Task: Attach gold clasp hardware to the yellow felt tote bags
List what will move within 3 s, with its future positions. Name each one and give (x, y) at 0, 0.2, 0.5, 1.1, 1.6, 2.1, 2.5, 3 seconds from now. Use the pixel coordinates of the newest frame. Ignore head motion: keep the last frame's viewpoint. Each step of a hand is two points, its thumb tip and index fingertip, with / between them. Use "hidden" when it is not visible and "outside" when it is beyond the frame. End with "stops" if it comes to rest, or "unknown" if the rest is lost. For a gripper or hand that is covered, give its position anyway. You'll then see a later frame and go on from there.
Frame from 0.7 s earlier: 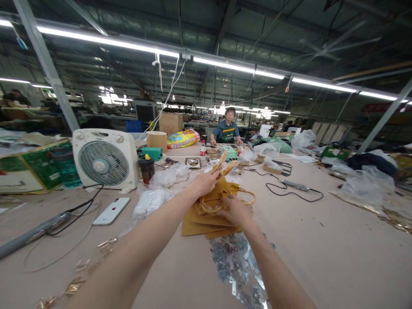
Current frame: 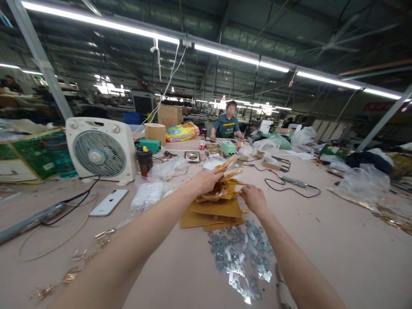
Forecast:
left hand: (216, 180)/(224, 176) (223, 187)/(226, 181) (227, 189)/(224, 181) (224, 180)/(220, 175) (224, 179)/(219, 174) (227, 182)/(220, 180) (218, 189)/(218, 181) (225, 220)/(224, 195)
right hand: (242, 194)/(241, 194) (237, 184)/(237, 183) (236, 180)/(233, 178) (224, 193)/(224, 189) (235, 217)/(226, 195) (233, 189)/(229, 187) (239, 187)/(242, 180) (253, 244)/(249, 238)

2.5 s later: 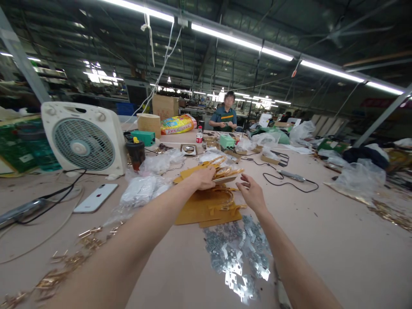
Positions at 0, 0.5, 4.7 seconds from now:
stack of yellow felt tote bags: (208, 196) (209, 192) (208, 204)
left hand: (215, 184)/(215, 176) (222, 217)/(221, 190) (166, 308)/(175, 288)
right hand: (237, 182)/(240, 175) (252, 246)/(248, 238) outside

